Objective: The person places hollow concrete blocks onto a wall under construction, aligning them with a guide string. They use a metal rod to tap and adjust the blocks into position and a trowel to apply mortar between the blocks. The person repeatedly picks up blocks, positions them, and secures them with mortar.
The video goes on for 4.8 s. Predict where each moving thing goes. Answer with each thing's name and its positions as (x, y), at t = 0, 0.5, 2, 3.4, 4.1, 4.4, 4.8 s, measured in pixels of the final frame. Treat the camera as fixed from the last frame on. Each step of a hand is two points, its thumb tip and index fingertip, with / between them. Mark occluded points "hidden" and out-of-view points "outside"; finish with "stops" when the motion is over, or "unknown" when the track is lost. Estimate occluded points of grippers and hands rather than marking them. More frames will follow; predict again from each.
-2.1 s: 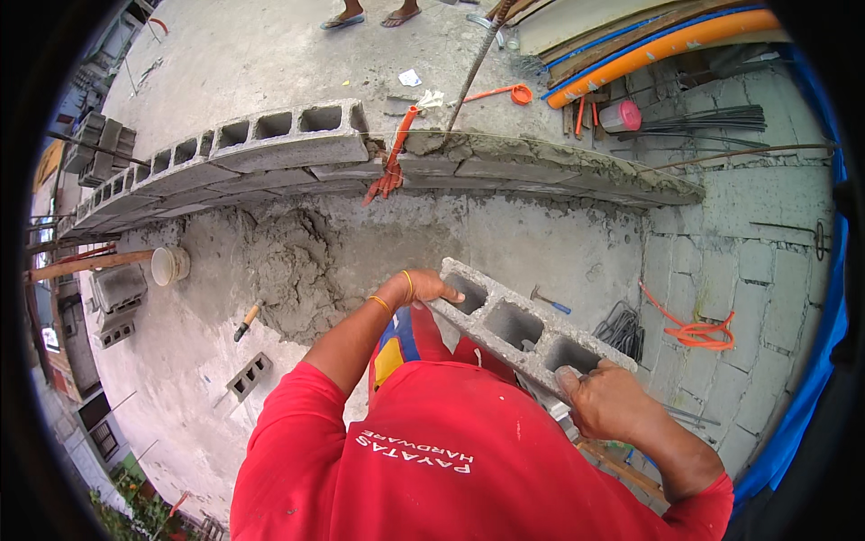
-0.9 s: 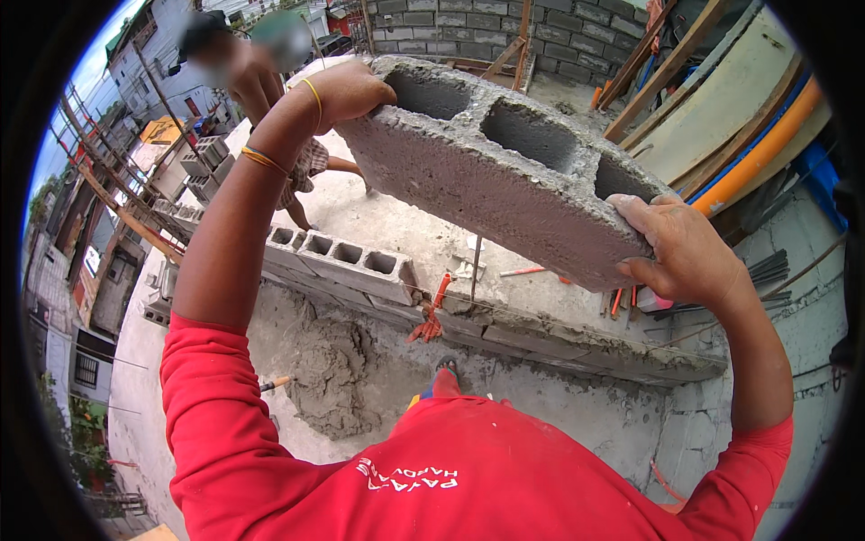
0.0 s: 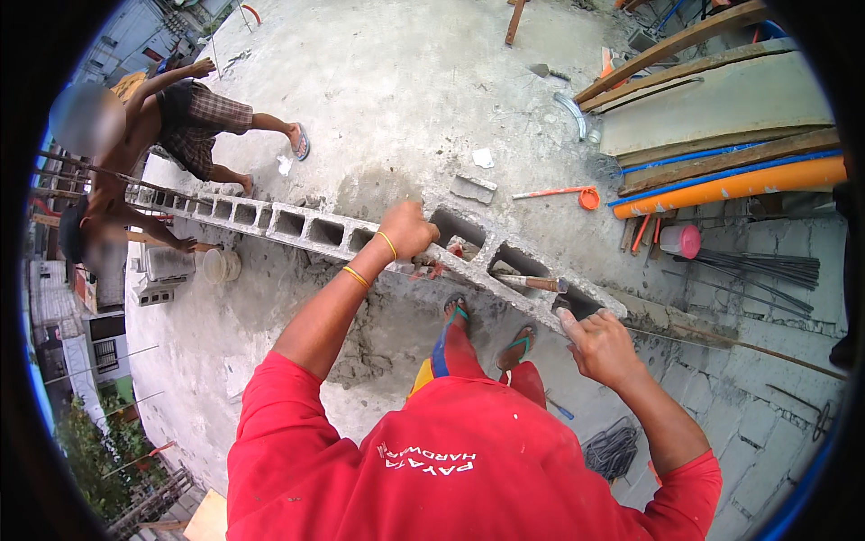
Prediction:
hollow concrete block: (516, 270) (514, 266) (513, 278) (494, 267) (493, 268) (487, 267) (486, 270)
left hand: (430, 236)/(426, 231) (431, 240)/(417, 238) (439, 253)/(425, 246) (424, 256)/(424, 249) (424, 250)/(431, 243) (419, 255)/(431, 247) (415, 272)/(404, 267)
right hand: (577, 342)/(566, 313) (582, 326)/(564, 295) (558, 320)/(556, 299) (493, 254)/(483, 240) (485, 255)/(480, 238) (482, 253)/(480, 241) (478, 258)/(477, 244)

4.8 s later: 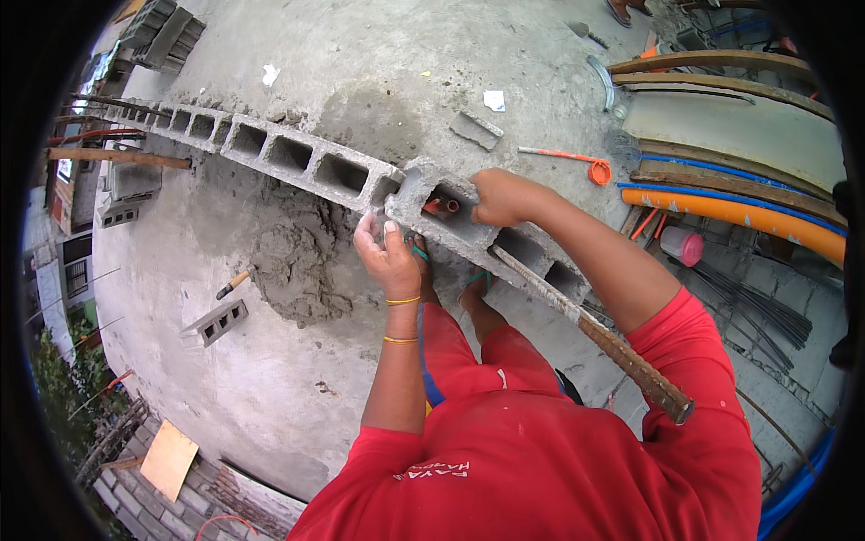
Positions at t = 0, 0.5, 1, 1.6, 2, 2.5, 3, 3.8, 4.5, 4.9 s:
hollow concrete block: (484, 234) (501, 248) (503, 238) (515, 231) (511, 230) (510, 238) (501, 237) (493, 232) stops
left hand: (394, 221)/(382, 211) (424, 197)/(405, 191) (422, 193)/(415, 189) (412, 190)/(400, 188) (420, 195)/(409, 190) (419, 186)/(405, 180) (419, 193)/(403, 187) (404, 205)/(397, 198) (402, 188)/(403, 186) (409, 192)/(408, 190)
right hand: (478, 217)/(479, 198) (539, 226)/(558, 199) (560, 272)/(561, 277) (594, 277)/(598, 283) (584, 277)/(586, 281) (573, 288)/(581, 300) (567, 288)/(574, 300) (564, 272)/(569, 279) (560, 258)/(566, 267) (575, 252)/(603, 236)

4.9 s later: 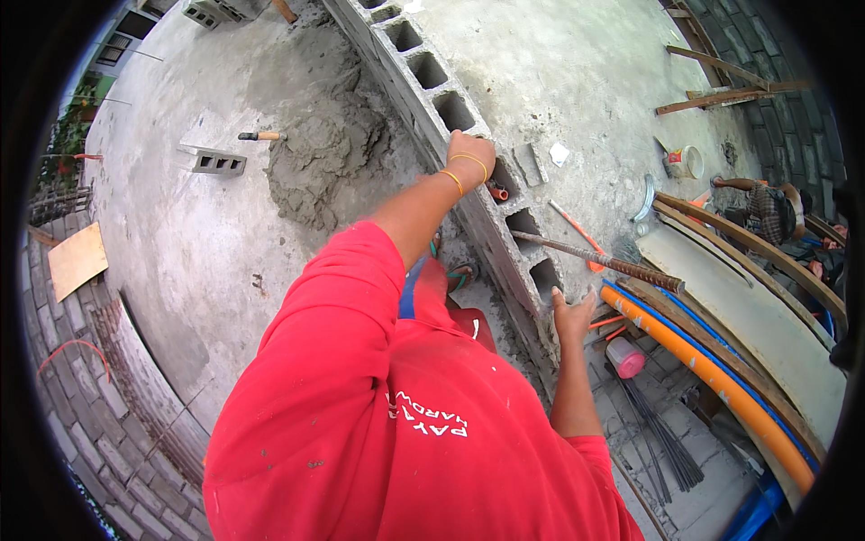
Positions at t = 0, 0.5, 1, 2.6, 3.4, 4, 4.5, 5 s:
hollow concrete block: (518, 233) (514, 229) (520, 215) (501, 219) stops
left hand: (481, 162)/(479, 160) (465, 151)/(438, 146) (483, 169)/(442, 157) (474, 166)/(451, 158) (468, 155)/(462, 154) (473, 160)/(466, 162) (472, 161)/(457, 149) (473, 163)/(453, 151)
right hand: (560, 289)/(585, 291) (546, 283)/(556, 270) (553, 280)/(555, 272) (547, 284)/(553, 269) (539, 285)/(543, 298) (540, 283)/(543, 298) (530, 280)/(537, 292) (550, 271)/(558, 271)

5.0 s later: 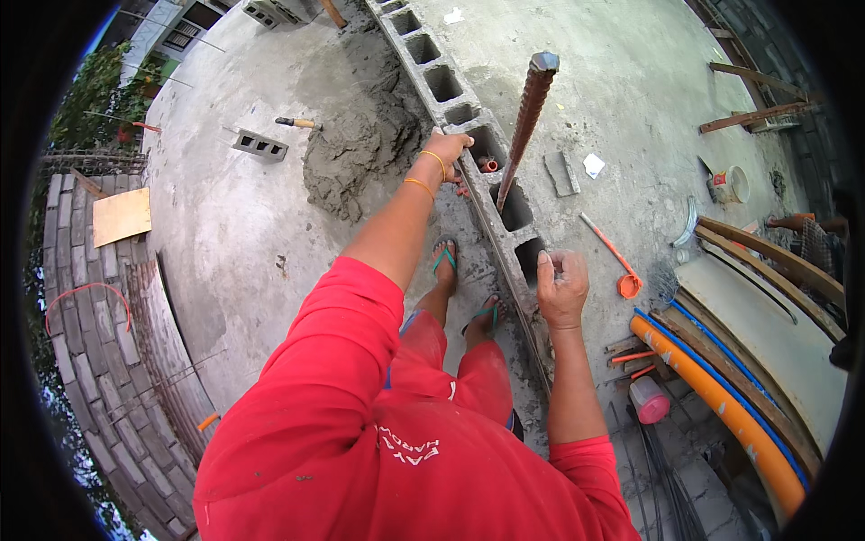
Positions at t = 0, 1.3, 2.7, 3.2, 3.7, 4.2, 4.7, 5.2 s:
hollow concrete block: (507, 207) (493, 213) (545, 209) (506, 209) stops
wooden-handled trowel: (304, 123) (304, 123) (304, 123) (304, 123) (304, 123) (304, 123) (292, 177) (390, 278)
left hand: (471, 141)/(455, 131) (460, 148)/(449, 137) (349, 373)/(345, 367) (322, 336)/(325, 335) (282, 281)/(280, 277) (294, 135)/(296, 121) (276, 191)/(269, 188) (334, 294)/(334, 275)
right hand: (542, 256)/(553, 258) (539, 272)/(548, 253) (569, 263)/(589, 249) (511, 267)/(527, 278) (439, 298)/(450, 299) (370, 364)/(372, 370) (328, 291)/(328, 300) (388, 280)/(380, 273)

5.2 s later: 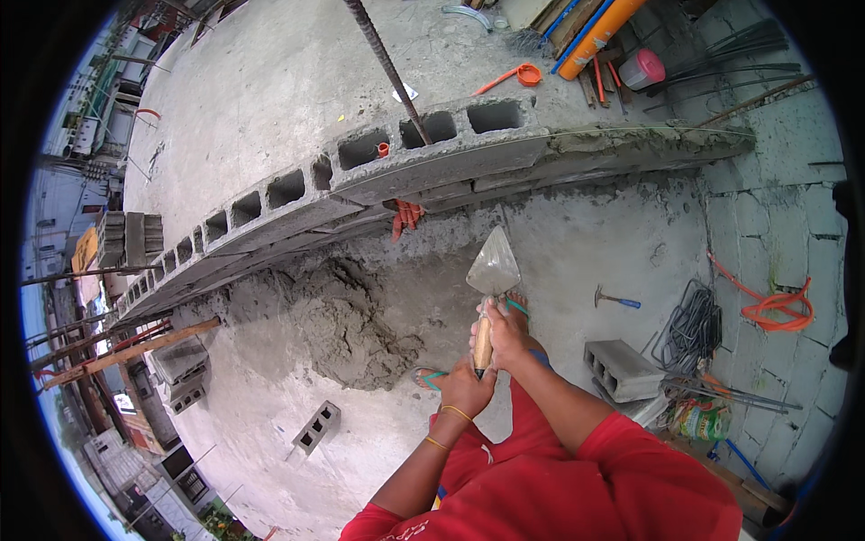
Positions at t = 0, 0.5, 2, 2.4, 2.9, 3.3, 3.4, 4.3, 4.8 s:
wooden-handled trowel: (488, 300) (519, 233) (500, 262) (484, 237) (481, 243) (493, 233) (493, 232) (468, 263) (488, 265)
left hand: (493, 368)/(472, 364) (367, 276)/(352, 262) (341, 161)/(338, 150) stops
right hand: (490, 301)/(480, 311) (505, 225)/(518, 231) (482, 260)/(474, 275) (485, 225)/(470, 242) (480, 231)/(469, 250) (489, 225)/(480, 248) (487, 226)/(480, 250) (460, 258)/(461, 276) (478, 257)/(489, 266)

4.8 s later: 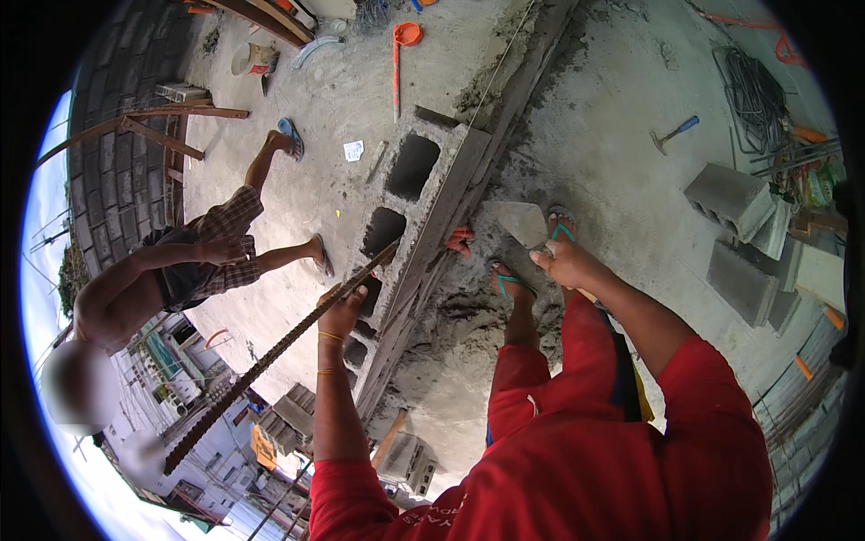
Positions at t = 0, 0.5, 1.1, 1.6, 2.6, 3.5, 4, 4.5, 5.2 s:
hollow concrete block: (403, 234) (402, 236) (402, 231) (418, 212) (417, 208) (405, 221) (402, 221) (407, 215) (406, 215)
wooden-handled trowel: (543, 246) (533, 223) (529, 239) (594, 234) (537, 179) (650, 325) (661, 303) (663, 289) (674, 283)
left hand: (363, 287)/(355, 288) (363, 288)/(355, 290) (366, 289)/(357, 290) (379, 276)/(365, 279) (382, 271)/(371, 284) (383, 271)/(372, 263) stops
right hand: (529, 251)/(546, 239) (524, 234)/(540, 226) (532, 249)/(546, 230) (585, 269)/(598, 245) (541, 136)/(524, 165) (644, 335)/(655, 350) (656, 323)/(660, 340) (656, 298)/(659, 314) (669, 294)/(673, 307)

